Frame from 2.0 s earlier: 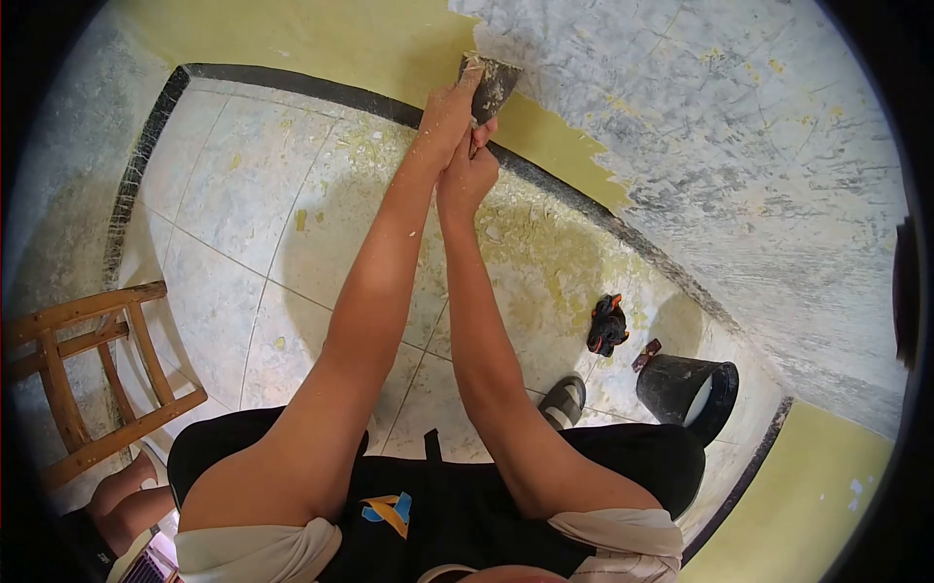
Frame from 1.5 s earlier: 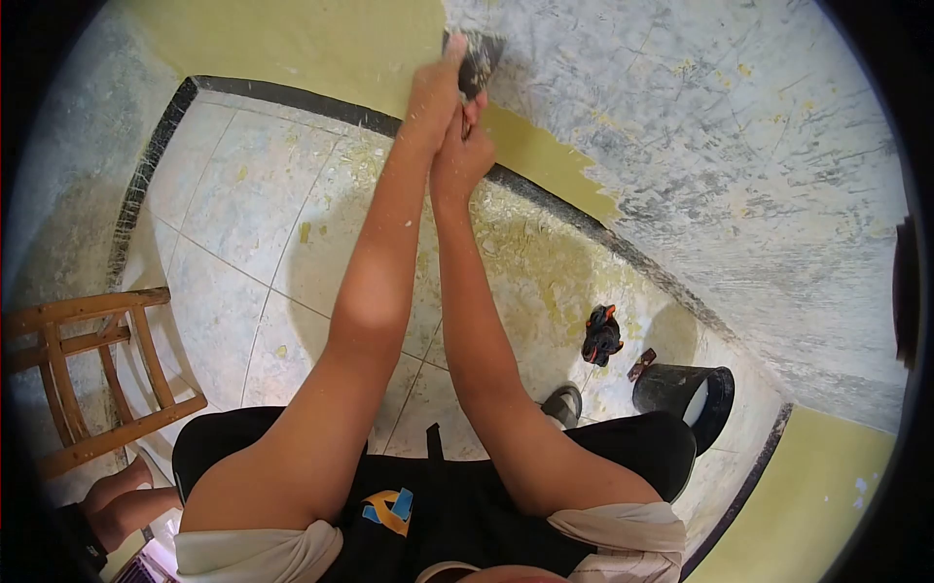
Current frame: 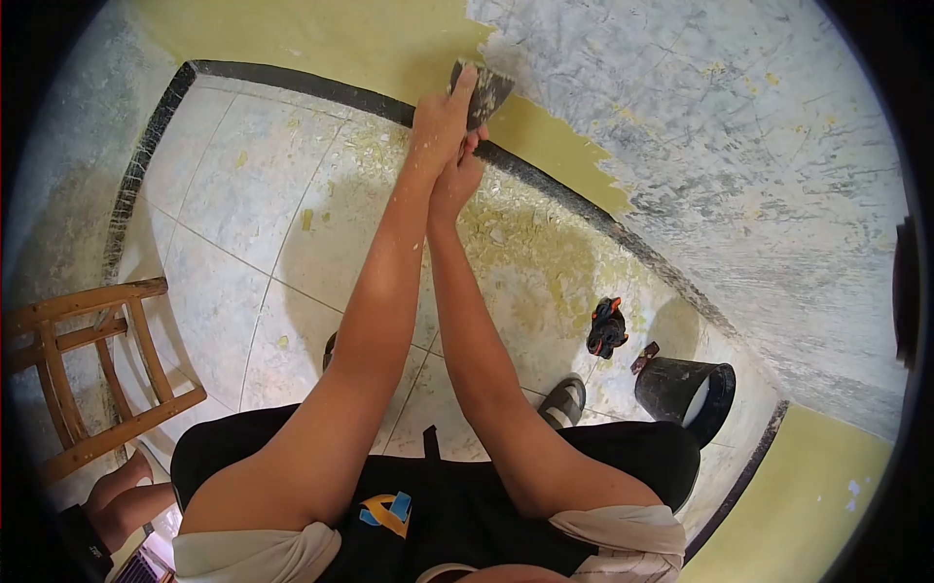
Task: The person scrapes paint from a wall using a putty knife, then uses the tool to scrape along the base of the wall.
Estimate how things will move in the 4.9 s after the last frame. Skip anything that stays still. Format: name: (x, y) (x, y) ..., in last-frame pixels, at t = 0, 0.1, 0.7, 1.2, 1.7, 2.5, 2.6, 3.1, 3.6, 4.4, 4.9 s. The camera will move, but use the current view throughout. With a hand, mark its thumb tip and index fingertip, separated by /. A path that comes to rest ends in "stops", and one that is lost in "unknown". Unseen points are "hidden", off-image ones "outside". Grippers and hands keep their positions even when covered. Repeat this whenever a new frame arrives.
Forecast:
metal putty knife: (479, 102) (469, 123) (358, 105) (491, 155) (474, 119) (491, 112) (492, 113) (490, 110) (474, 91) (489, 120) (490, 118)
left hand: (474, 70)/(482, 113) (456, 88)/(474, 130) (354, 18)/(367, 122) (482, 103)/(501, 157) (462, 86)/(482, 124) (482, 78)/(502, 113) (481, 77)/(501, 112) (484, 75)/(499, 114) (457, 48)/(479, 92) (484, 92)/(497, 126) (488, 87)/(494, 128)
right hand: (457, 132)/(443, 144) (449, 149)/(439, 159) (363, 151)/(409, 146) (454, 177)/(448, 188) (447, 145)/(425, 163) (470, 145)/(456, 162) (472, 145)/(457, 163) (470, 141)/(449, 164) (452, 127)/(431, 154) (467, 148)/(448, 166) (468, 146)/(450, 154)

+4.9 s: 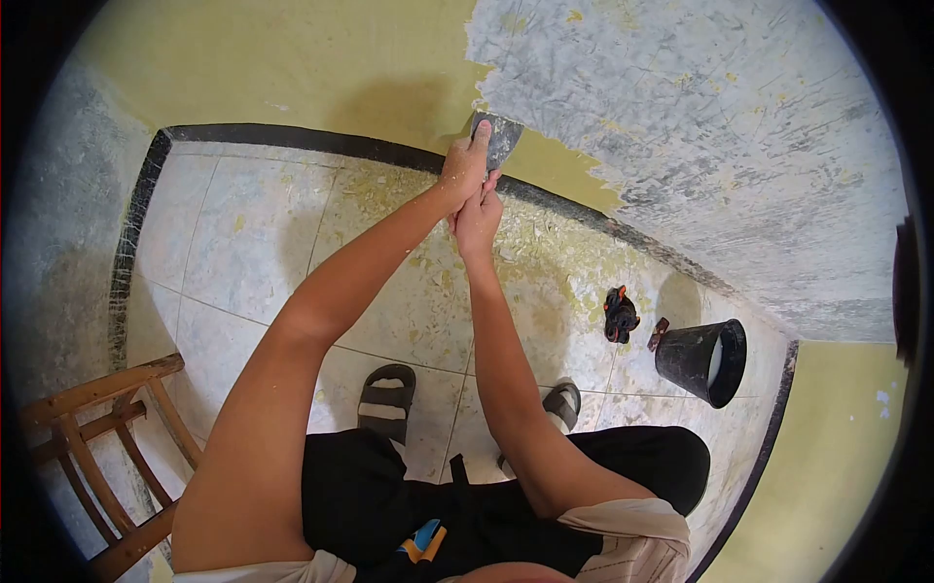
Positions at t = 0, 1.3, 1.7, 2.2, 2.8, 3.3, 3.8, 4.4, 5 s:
metal putty knife: (493, 149) (497, 126) (486, 140) (490, 138) (487, 133) (469, 137) (469, 140) (463, 128) (473, 164)
left hand: (489, 121)/(498, 157) (489, 96)/(496, 145) (478, 115)/(486, 162) (481, 110)/(495, 143) (473, 106)/(497, 137) (459, 113)/(468, 154) (463, 112)/(472, 155) (444, 102)/(472, 137) (470, 148)/(476, 174)
right hand: (477, 177)/(461, 187) (482, 156)/(467, 178) (469, 170)/(456, 192) (478, 170)/(485, 169) (488, 161)/(499, 165) (455, 168)/(442, 191) (455, 170)/(441, 185) (451, 163)/(448, 165) (466, 189)/(444, 219)

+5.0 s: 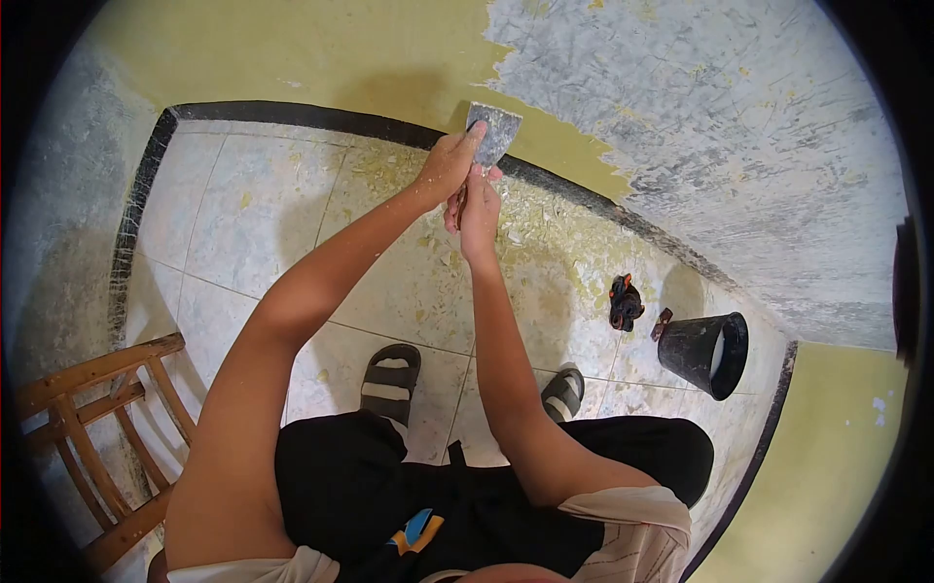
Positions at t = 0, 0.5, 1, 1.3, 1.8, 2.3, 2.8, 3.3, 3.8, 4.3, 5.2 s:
metal putty knife: (489, 143) (494, 121) (491, 106) (487, 104) (490, 94) (573, 155) (561, 157) (553, 157) (521, 151) (498, 126) (504, 116)
left hand: (487, 126)/(491, 153) (488, 102)/(499, 134) (481, 86)/(495, 113) (478, 84)/(479, 125) (481, 81)/(491, 109) (473, 195)/(485, 148) (486, 215)/(498, 184) (519, 248)/(494, 232) (488, 161)/(473, 153) (493, 104)/(506, 123) (492, 94)/(512, 115)
right hand: (481, 167)/(458, 197) (485, 145)/(465, 161) (480, 134)/(464, 149) (474, 130)/(449, 147) (474, 125)/(456, 144) (556, 179)/(530, 196) (547, 181)/(512, 197) (538, 182)/(510, 203) (515, 174)/(493, 202) (492, 150)/(473, 177) (500, 142)/(497, 157)

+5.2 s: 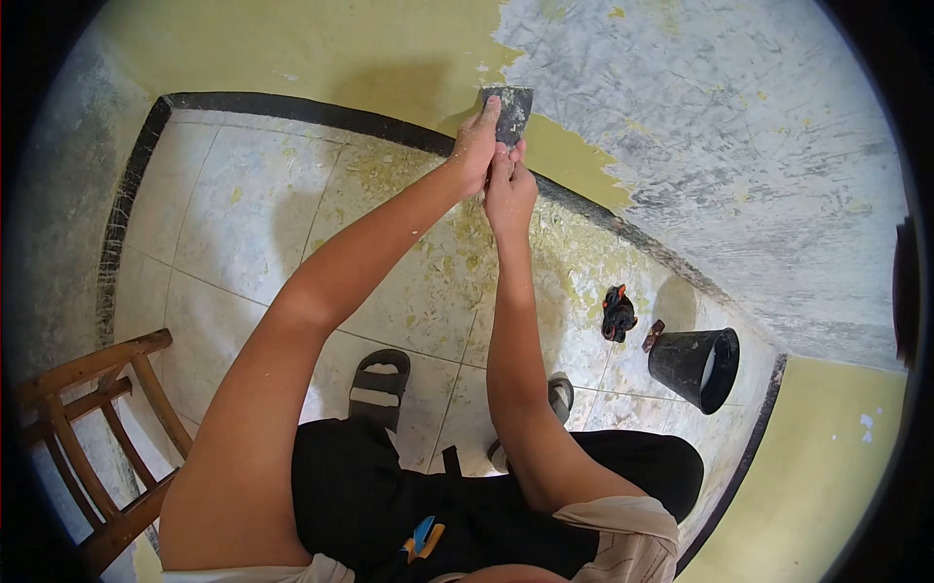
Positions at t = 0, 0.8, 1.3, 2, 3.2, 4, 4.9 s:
metal putty knife: (508, 122) (505, 133) (493, 126) (497, 121) (468, 123) (465, 117) (462, 139)
left hand: (497, 99)/(517, 122) (491, 111)/(516, 139) (484, 98)/(499, 128) (491, 92)/(502, 123) (455, 92)/(470, 123) (457, 98)/(476, 122) (467, 119)/(464, 155)
right hand: (503, 149)/(497, 164) (501, 166)/(507, 177) (475, 156)/(459, 171) (481, 150)/(468, 158) (462, 147)/(447, 181) (466, 141)/(448, 175) (455, 161)/(439, 178)

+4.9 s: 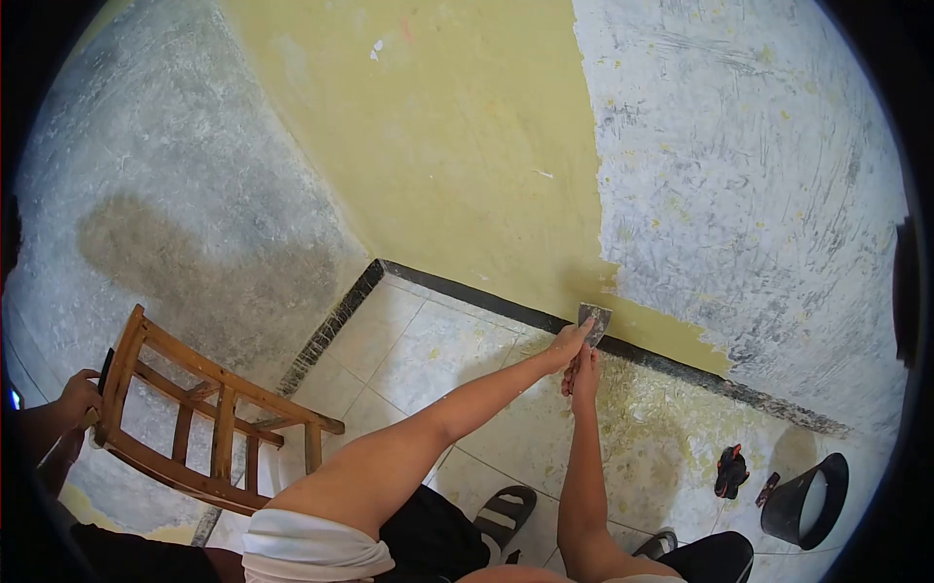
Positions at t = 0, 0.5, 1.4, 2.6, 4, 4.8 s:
metal putty knife: (591, 329) (593, 318) (596, 313) (592, 298) (592, 286) (590, 299)
left hand: (592, 315)/(594, 340) (588, 305)/(597, 328) (594, 302)/(599, 319) (589, 286)/(589, 311) (589, 273)/(592, 299) (589, 286)/(593, 308)
right hand: (587, 344)/(577, 357) (589, 333)/(578, 343) (594, 330)/(588, 349) (588, 317)/(582, 335) (588, 306)/(582, 317) (588, 316)/(578, 338)

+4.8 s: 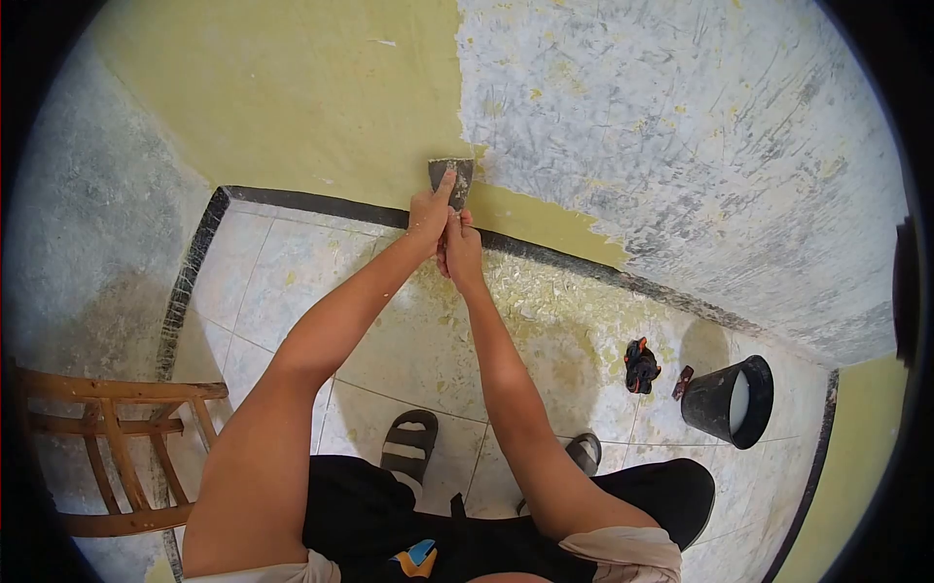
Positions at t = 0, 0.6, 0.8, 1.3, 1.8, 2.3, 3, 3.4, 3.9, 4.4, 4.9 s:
left hand: (450, 174)/(458, 199) (446, 163)/(446, 194) (449, 165)/(453, 194) (442, 162)/(443, 199) (445, 166)/(445, 202) (444, 166)/(441, 199) (439, 166)/(434, 199) (443, 166)/(442, 205) (447, 175)/(448, 211) (445, 161)/(446, 193) (448, 176)/(451, 208)
right hand: (453, 210)/(443, 237) (444, 202)/(433, 214) (444, 207)/(434, 220) (443, 202)/(432, 216) (441, 204)/(429, 220) (440, 204)/(430, 218) (442, 203)/(427, 228) (442, 207)/(428, 239) (447, 211)/(435, 244) (444, 198)/(430, 217) (447, 209)/(438, 238)

